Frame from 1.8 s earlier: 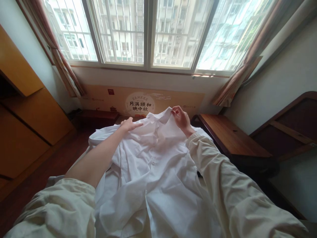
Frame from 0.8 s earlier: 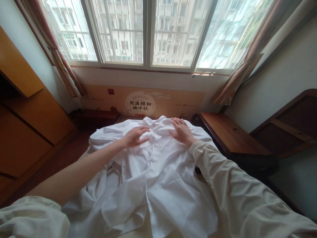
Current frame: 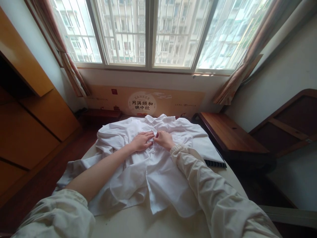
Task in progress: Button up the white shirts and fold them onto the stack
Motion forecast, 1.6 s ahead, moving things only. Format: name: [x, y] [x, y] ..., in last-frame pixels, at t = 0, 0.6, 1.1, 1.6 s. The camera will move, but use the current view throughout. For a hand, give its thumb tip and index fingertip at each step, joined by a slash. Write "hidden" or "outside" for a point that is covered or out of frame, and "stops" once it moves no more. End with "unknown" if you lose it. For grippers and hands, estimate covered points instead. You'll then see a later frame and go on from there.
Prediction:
left hand: [152, 143]/[155, 137] [151, 143]/[154, 135] [136, 177]/[139, 167] [128, 186]/[122, 184]
right hand: [154, 137]/[157, 138] [152, 145]/[152, 136] [176, 181]/[172, 170] [179, 180]/[179, 184]

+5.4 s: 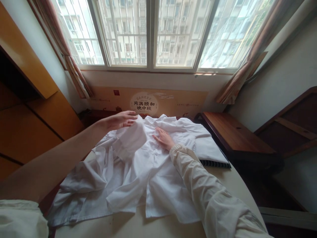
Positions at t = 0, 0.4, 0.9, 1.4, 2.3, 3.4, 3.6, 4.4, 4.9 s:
white button-up shirt: [154, 159] [154, 159] [154, 159] [153, 160] [153, 160] [148, 157] [148, 157] [153, 159] [153, 159]
right hand: [153, 136]/[154, 129] [154, 134]/[154, 129] [150, 141]/[145, 136] [158, 131]/[161, 137] [173, 123]/[177, 128] [139, 119]/[139, 121] [140, 120]/[140, 122] [155, 127]/[156, 126] [176, 132]/[177, 130]

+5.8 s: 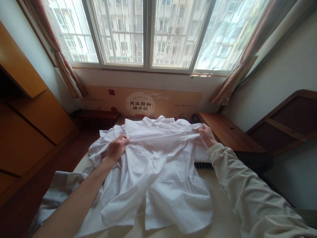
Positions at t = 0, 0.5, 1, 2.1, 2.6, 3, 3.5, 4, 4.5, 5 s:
left hand: [125, 143]/[130, 142] [129, 134]/[125, 136] [131, 138]/[126, 138] [125, 136]/[126, 131] [141, 142]/[137, 135] [130, 128]/[125, 128] [123, 124]/[123, 125] [121, 125]/[122, 126] [126, 128]/[123, 125] [146, 140]/[145, 132]
right hand: [197, 129]/[199, 129] [183, 126]/[182, 125] [173, 128]/[175, 128] [173, 130]/[173, 126] [163, 135]/[164, 129] [179, 123]/[180, 121] [181, 126]/[182, 125] [186, 121]/[189, 121] [189, 127]/[191, 125] [180, 135]/[180, 128]

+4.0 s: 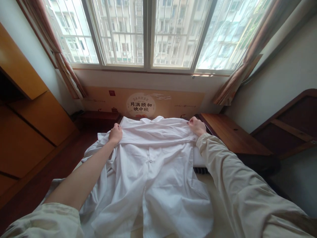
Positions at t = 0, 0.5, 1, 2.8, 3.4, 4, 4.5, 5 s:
left hand: [120, 127]/[121, 128] [125, 130]/[122, 127] [146, 143]/[145, 135] [142, 160]/[146, 147] [142, 166]/[145, 150] [142, 166]/[145, 150] [138, 141]/[139, 142] [120, 133]/[117, 133]
right hand: [188, 123]/[190, 123] [191, 128]/[193, 127] [181, 137]/[182, 129] [190, 134]/[192, 128] unknown

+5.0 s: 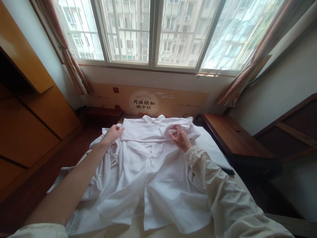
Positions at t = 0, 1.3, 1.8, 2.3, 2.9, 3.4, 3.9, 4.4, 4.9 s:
left hand: [124, 128]/[120, 128] [130, 127]/[128, 126] [153, 128]/[152, 126] [167, 140]/[168, 140] [170, 139]/[168, 138] [138, 128]/[133, 123] [129, 123]/[127, 125] [128, 127]/[119, 126] [134, 134]/[133, 136]
right hand: [168, 133]/[171, 126] [186, 138]/[180, 132] [184, 121]/[183, 119] [178, 122]/[181, 123] [179, 117]/[180, 114] [173, 135]/[178, 125] [172, 136]/[176, 126] [172, 137]/[175, 128] [171, 142]/[168, 131]

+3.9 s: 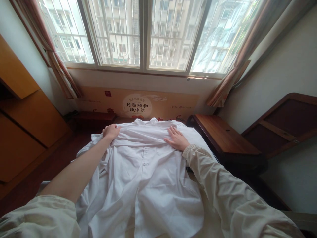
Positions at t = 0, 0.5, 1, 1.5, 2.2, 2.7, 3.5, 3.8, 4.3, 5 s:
white button-up shirt: [145, 167] [144, 167] [144, 168] [145, 168] [144, 167] [144, 168] [143, 173] [143, 173] [143, 173] [143, 170]
left hand: [120, 128]/[118, 130] [119, 132]/[110, 131] [125, 140]/[124, 141] [117, 143]/[120, 145] [135, 142]/[133, 132] [135, 145]/[136, 136] [141, 183]/[149, 166] [141, 182]/[149, 166] [140, 183]/[148, 167] [124, 154]/[119, 157]
right hand: [164, 139]/[168, 129] [164, 140]/[167, 130] [164, 145]/[160, 134] [166, 143]/[160, 137] [160, 137]/[164, 128] [173, 143]/[177, 135] [189, 181]/[196, 190] [200, 187]/[209, 198] [202, 188]/[202, 187] [126, 231]/[126, 199]

